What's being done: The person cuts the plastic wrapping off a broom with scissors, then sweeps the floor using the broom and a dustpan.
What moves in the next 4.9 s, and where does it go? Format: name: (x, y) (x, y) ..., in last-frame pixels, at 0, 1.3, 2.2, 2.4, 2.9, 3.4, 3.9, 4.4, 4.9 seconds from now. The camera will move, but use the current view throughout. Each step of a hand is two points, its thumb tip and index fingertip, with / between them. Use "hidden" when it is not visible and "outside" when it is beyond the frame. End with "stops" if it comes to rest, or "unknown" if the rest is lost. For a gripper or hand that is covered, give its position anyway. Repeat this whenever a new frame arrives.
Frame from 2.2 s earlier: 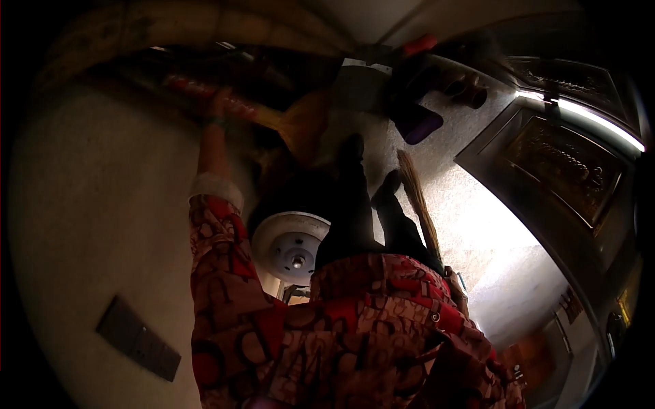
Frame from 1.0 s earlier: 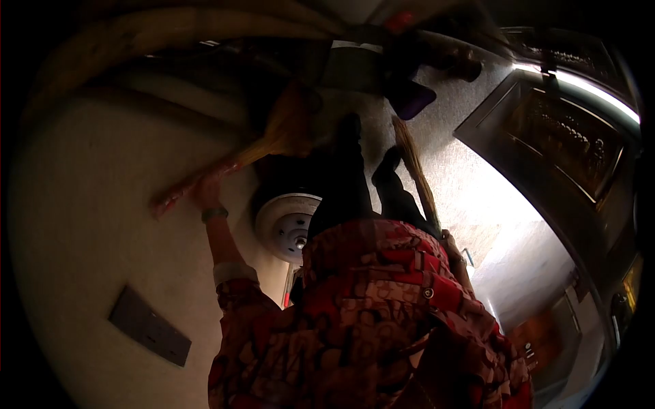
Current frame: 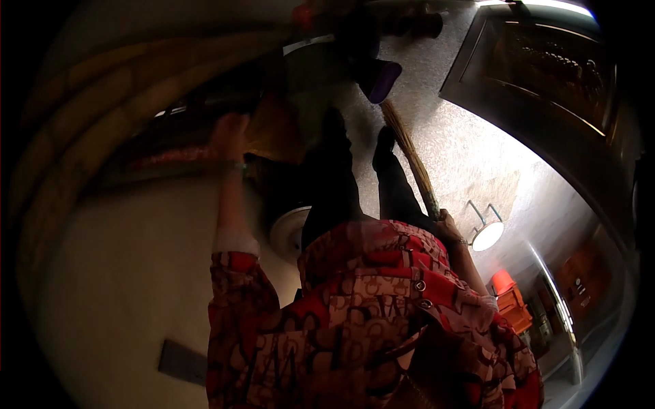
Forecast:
straw broom with green-printed wrapping: (413, 162) (440, 165) (440, 206) (434, 234) (419, 260) (489, 241) (470, 245) (442, 268) (437, 261)
long-handled gray dustpan: (312, 66) (302, 117) (307, 125) (310, 124) (344, 129) (391, 134) (423, 136) (442, 130) (467, 141)
left hand: (245, 118)/(235, 113) (237, 165)/(239, 178) (254, 144)/(252, 161) (292, 117)/(282, 138) (428, 145)/(410, 152) (485, 188)/(470, 194) (497, 188)/(485, 189) (532, 166)/(523, 161) (557, 186)/(548, 175)
right hand: (429, 221)/(434, 218) (435, 197)/(439, 198) (422, 231)/(420, 235) (411, 250)/(410, 251) (408, 265)/(405, 264) (477, 251)/(474, 244) (456, 260)/(452, 253) (428, 273)/(422, 271) (425, 265)/(417, 259)

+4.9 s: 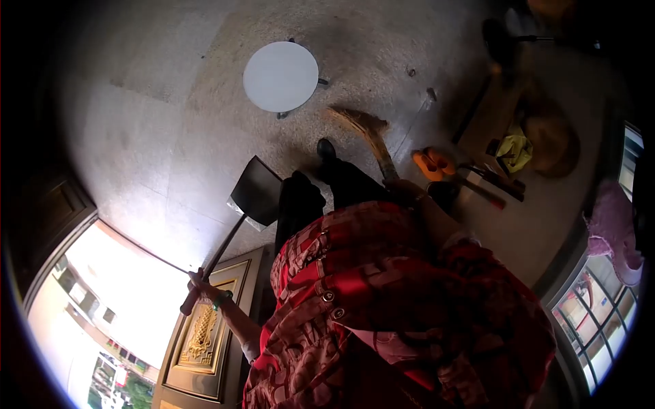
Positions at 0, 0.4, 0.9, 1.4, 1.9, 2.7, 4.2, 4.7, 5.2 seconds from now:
straw broom with green-printed wrapping: (378, 146) (388, 131) (387, 90) (349, 22) (363, 48) (386, 40) (395, 1) (422, 80) (367, 80)
long-handled gray dustpan: (257, 192) (261, 171) (257, 172) (252, 165) (268, 140) (295, 134) (333, 129) (332, 140) (318, 144)
left hand: (189, 272)/(197, 272) (182, 248)/(190, 250) (181, 234)/(187, 238) (181, 232)/(185, 239) (180, 237)/(186, 245) (215, 223)/(210, 227) (267, 244)/(270, 249) (273, 231)/(283, 233) (268, 246)/(273, 247)
right hand: (385, 182)/(386, 186) (400, 190)/(408, 185) (395, 150)/(409, 144) (363, 68)/(372, 66) (396, 81)/(405, 74) (409, 78)/(414, 76) (401, 31)/(408, 34) (459, 115)/(459, 105) (413, 106)/(410, 93)

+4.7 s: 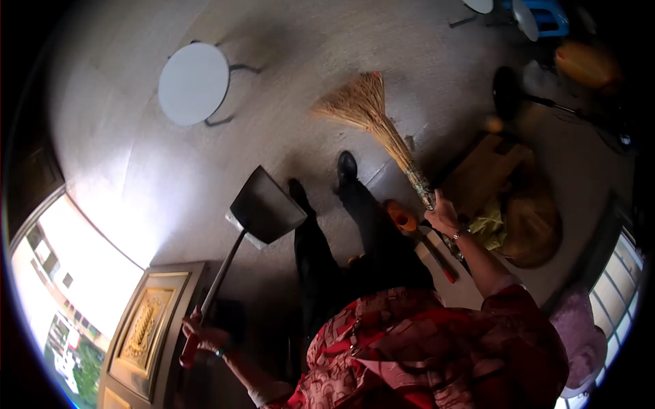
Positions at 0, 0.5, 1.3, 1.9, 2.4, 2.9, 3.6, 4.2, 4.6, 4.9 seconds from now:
straw broom with green-printed wrapping: (397, 149) (330, 130) (410, 72) (458, 53) outside outside hidden hidden hidden hidden
long-handled gray dustpan: (265, 207) (252, 204) (289, 137) (287, 119) (301, 97) (297, 84) stops
left hand: (182, 318)/(193, 316) (180, 326)/(187, 321) (159, 259)/(175, 252) (158, 194)/(176, 196) (200, 96)/(205, 120) (255, 86)/(265, 116) unknown
right hand: (427, 208)/(432, 193) (376, 177)/(378, 159) (418, 130)/(422, 130) (483, 124)/(473, 122) (477, 1)/outside outside unknown

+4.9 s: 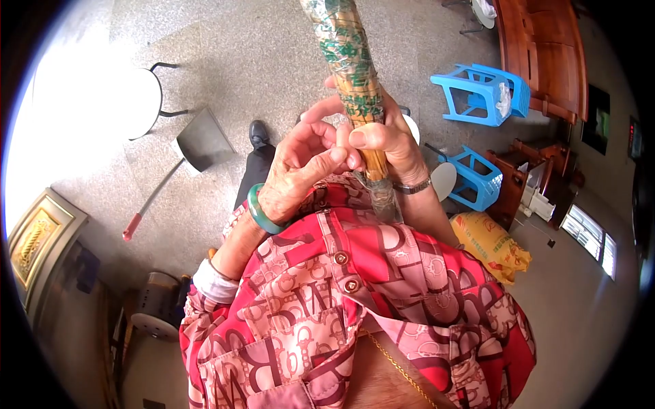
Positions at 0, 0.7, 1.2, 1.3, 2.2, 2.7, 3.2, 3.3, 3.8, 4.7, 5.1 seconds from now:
straw broom with green-printed wrapping: (337, 26) (328, 26) (272, 70) (274, 90) (274, 119) (269, 118) (272, 120) (273, 119) (274, 117) (264, 119) (264, 119)
left hand: (342, 150)/(343, 144) (332, 128)/(330, 121) (283, 147)/(294, 110) (296, 165)/(310, 134) (281, 144)/(296, 158) (266, 135)/(292, 161) (267, 135)/(292, 160) (267, 134)/(292, 159) (271, 138)/(290, 157) (272, 146)/(276, 134) (274, 146)/(275, 139)
right hand: (360, 133)/(333, 83) (359, 126)/(331, 84) (291, 103)/(283, 110) (286, 112)/(278, 120) (292, 91)/(266, 93) (275, 129)/(264, 95) (279, 129)/(269, 93) (281, 128)/(269, 93) (288, 128)/(272, 95) (293, 167)/(293, 163) (292, 165)/(290, 163)

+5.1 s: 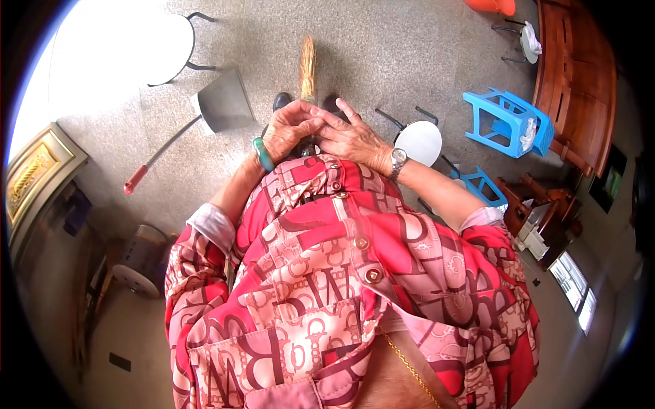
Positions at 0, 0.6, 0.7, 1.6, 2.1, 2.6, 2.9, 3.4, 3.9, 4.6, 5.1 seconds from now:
straw broom with green-printed wrapping: (308, 92) (308, 92) (308, 92) (308, 92) (316, 89) (324, 74) (376, 9) outside outside (299, 35) outside
long-handled gray dustpan: (223, 101) (223, 101) (223, 101) (223, 101) (223, 101) (223, 101) (223, 101) (224, 92) (219, 93) (216, 98) (216, 115)
left hand: (316, 122)/(319, 115) (319, 118)/(321, 114) (319, 118)/(322, 113) (319, 118)/(325, 115) (317, 111)/(326, 114) (287, 108)/(298, 108) (184, 170)/(175, 181) (140, 170)/(143, 174) (146, 167)/(150, 169) (149, 170)/(153, 173) (162, 218)/(172, 208)
right hand: (329, 147)/(327, 144) (330, 145)/(325, 142) (330, 145)/(325, 143) (330, 148)/(328, 146) (340, 132)/(344, 124) (349, 112)/(340, 119) (408, 63)/(398, 68) (349, 6)/(356, 2) (358, 23)/(361, 15) (361, 62)/(357, 50) outside

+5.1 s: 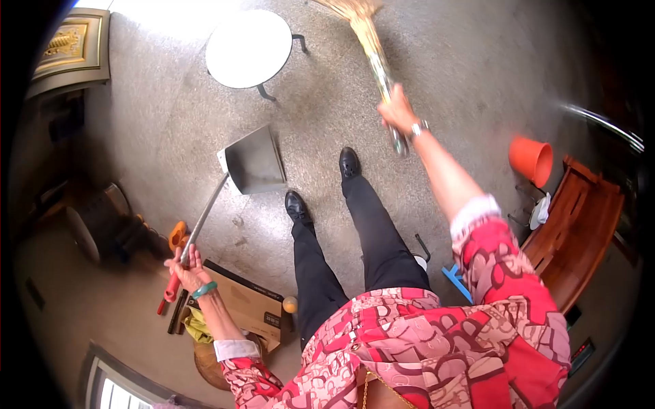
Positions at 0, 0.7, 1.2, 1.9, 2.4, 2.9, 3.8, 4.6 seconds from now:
straw broom with green-printed wrapping: (370, 43) (410, 144) (402, 122) outside outside (302, 76) (274, 88) (391, 78)
long-handled gray dustpan: (253, 161) (249, 183) (265, 154) stops
round white stool: (249, 49) (249, 49) (249, 49) (244, 60) (243, 45) (205, 89) (184, 117) (273, 25)
left hand: (166, 261)/(177, 251) (173, 290)/(184, 289) (206, 207)/(217, 208) (222, 95)/(222, 110) (216, 69)/(219, 70) (187, 103)/(185, 110) (169, 140)/(167, 146) (257, 32)/(257, 34)
right hand: (383, 107)/(392, 98) (430, 208)/(438, 198) (424, 192)/(432, 183) outside (319, 14)/(330, 2) (327, 113)/(336, 105) (318, 105)/(317, 96) (401, 111)/(410, 108)

